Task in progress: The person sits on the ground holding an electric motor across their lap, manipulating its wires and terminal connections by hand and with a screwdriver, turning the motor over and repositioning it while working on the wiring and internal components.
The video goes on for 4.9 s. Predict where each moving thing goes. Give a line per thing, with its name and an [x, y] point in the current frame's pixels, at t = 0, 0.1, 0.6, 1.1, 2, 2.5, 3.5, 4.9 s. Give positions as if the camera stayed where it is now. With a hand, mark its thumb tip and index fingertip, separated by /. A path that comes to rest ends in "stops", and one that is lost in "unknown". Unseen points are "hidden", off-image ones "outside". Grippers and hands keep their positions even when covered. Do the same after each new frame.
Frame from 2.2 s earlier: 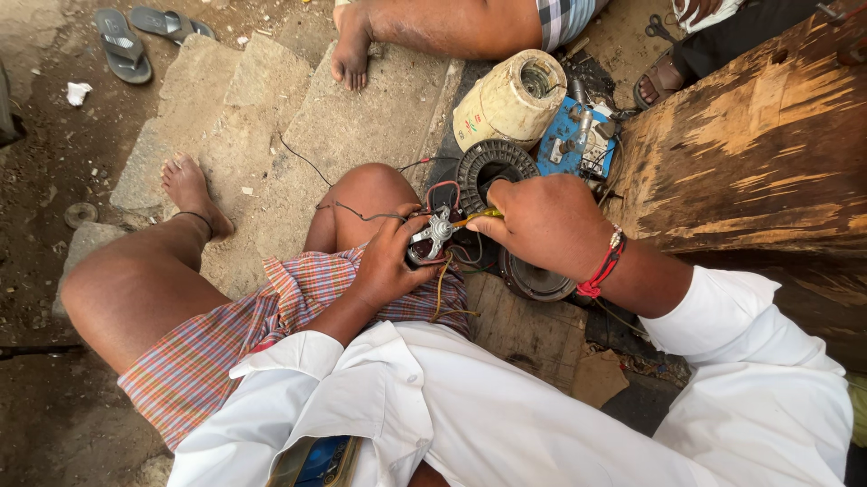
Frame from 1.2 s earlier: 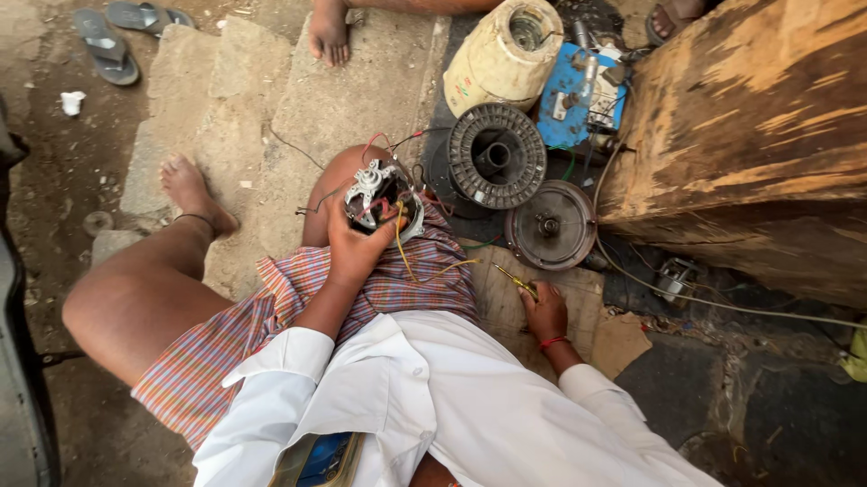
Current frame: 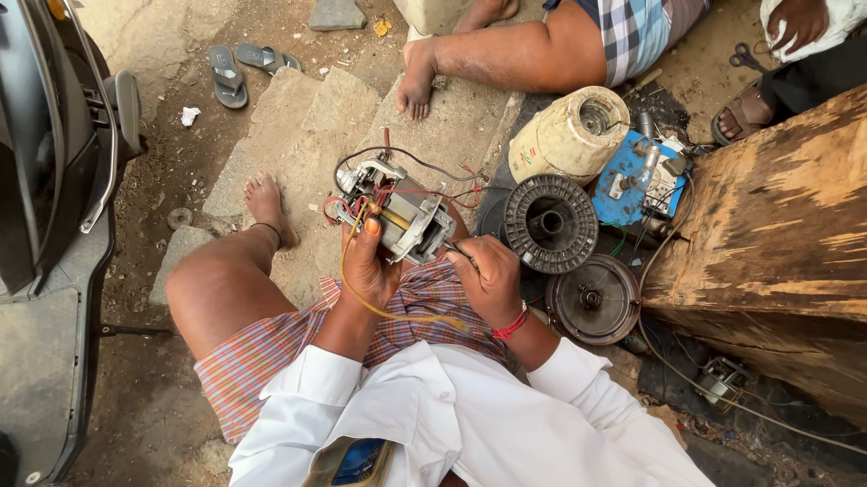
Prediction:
electric motor with wires: [400, 215] [400, 217] [390, 216] [382, 214] [385, 215] [387, 219] [377, 216] [383, 222]
left hand: [371, 224]/[374, 196] [368, 224]/[379, 196] [353, 218]/[371, 196] [343, 217]/[360, 195] [352, 228]/[366, 198] [363, 239]/[366, 201] [340, 229]/[364, 197] [355, 240]/[363, 204]
right hand: [452, 254]/[461, 253] [453, 250]/[454, 259] [442, 253]/[453, 246] [437, 257]/[446, 238] [463, 232]/[446, 262] [450, 256]/[445, 241] [435, 254]/[444, 247] [440, 268]/[445, 231]

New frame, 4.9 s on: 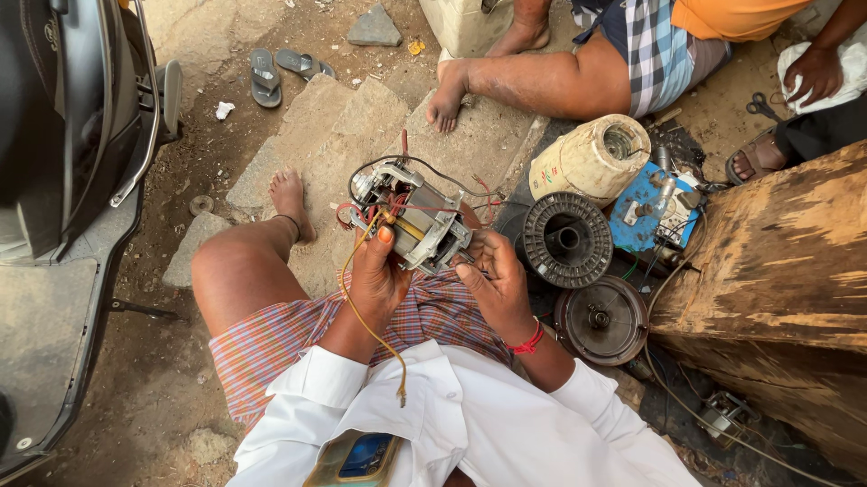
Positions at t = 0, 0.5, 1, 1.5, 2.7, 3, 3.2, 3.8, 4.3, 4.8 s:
electric motor with wires: [412, 219] [412, 221] [390, 224] [380, 233] [339, 264] [329, 274] [333, 282] [350, 282] [356, 261] [368, 254]
left hand: [385, 231]/[394, 200] [388, 233]/[397, 200] [362, 233]/[370, 208] [358, 243]/[356, 212] [286, 257]/[335, 228] [279, 261]/[338, 233] [280, 266]/[342, 233] [300, 270]/[359, 239] [309, 249]/[352, 229] [327, 247]/[356, 226]
right hand: [462, 268]/[469, 235] [457, 268]/[469, 219] [444, 271]/[453, 229] [434, 272]/[432, 234] [406, 279]/[406, 254] [402, 279]/[402, 256] [403, 281]/[402, 258] [406, 279]/[405, 258] [412, 271]/[407, 257] [408, 286]/[403, 280]

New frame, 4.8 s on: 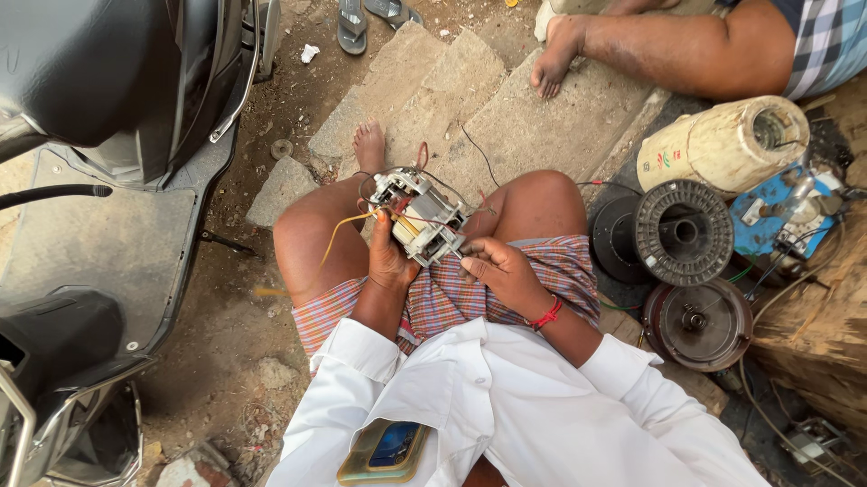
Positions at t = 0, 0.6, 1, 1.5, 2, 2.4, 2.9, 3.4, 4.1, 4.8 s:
electric motor with wires: [420, 218] [441, 218] [444, 221] [443, 220] [451, 222] [452, 219] [454, 219] [477, 212] [494, 214] [484, 210]
left hand: [377, 205]/[410, 185] [421, 220]/[434, 195] [429, 223]/[435, 197] [426, 221]/[431, 195] [445, 232]/[431, 189] [448, 227]/[436, 185] [453, 221]/[439, 188] [483, 236]/[454, 176] [508, 245]/[474, 182] [496, 233]/[462, 179]
right hand: [460, 260]/[455, 252] [468, 254]/[461, 245] [466, 253]/[458, 245] [464, 253]/[456, 245] [467, 252]/[458, 241] [468, 251]/[461, 240] [466, 251]/[460, 247] [483, 246]/[475, 238] [488, 245]/[481, 234] [487, 241]/[478, 230]

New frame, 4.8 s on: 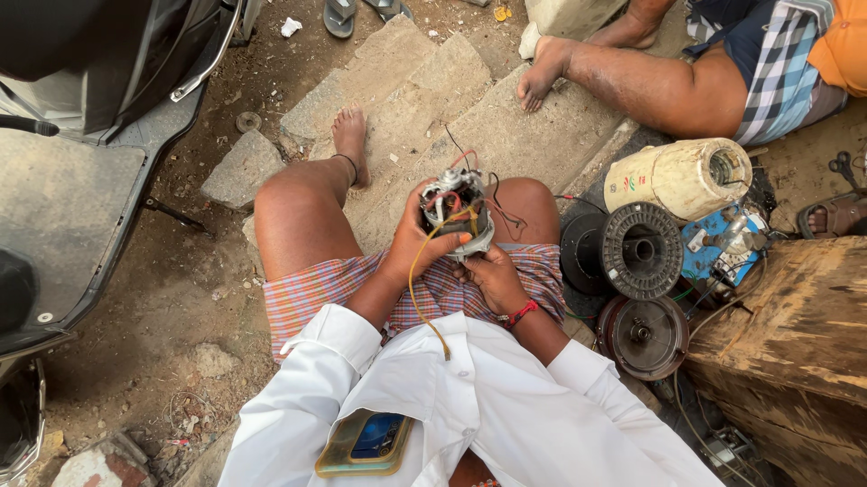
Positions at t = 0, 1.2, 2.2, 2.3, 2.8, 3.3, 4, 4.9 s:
left hand: [466, 238]/[438, 183] [443, 253]/[426, 191] [422, 179]/[442, 182] [423, 181]/[443, 184] [415, 172]/[432, 174] [437, 214]/[431, 178] [450, 243]/[432, 175] [440, 239]/[419, 176]
right hand: [457, 246]/[449, 234] [491, 241]/[456, 214] [482, 241]/[462, 203] [482, 241]/[462, 203] [487, 234]/[463, 201] stops

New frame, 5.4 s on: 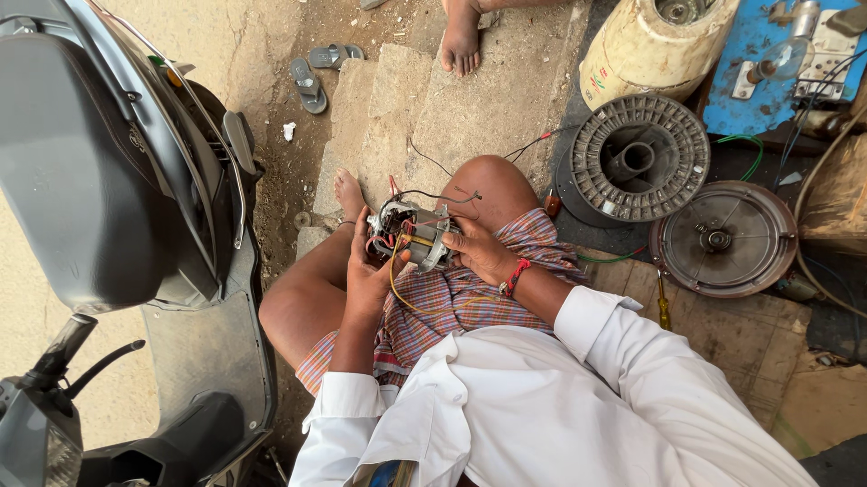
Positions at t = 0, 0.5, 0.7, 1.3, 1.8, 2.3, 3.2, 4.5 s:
electric motor with wires: [410, 235] [411, 233] [411, 232] [421, 232] [417, 234] [415, 235] [463, 188] [586, 134]
left hand: [412, 251]/[367, 207] [409, 248]/[365, 202] [411, 251]/[365, 205] [426, 255]/[374, 204] [419, 252]/[370, 205] [420, 254]/[369, 206] [441, 195]/[418, 149] [563, 150]/[538, 99]
right hand: [440, 230]/[427, 209] [442, 227]/[425, 214] [445, 228]/[428, 208] [454, 224]/[429, 205] [449, 225]/[429, 210] [450, 229]/[428, 210] [524, 188]/[501, 165] [612, 168]/[635, 116]

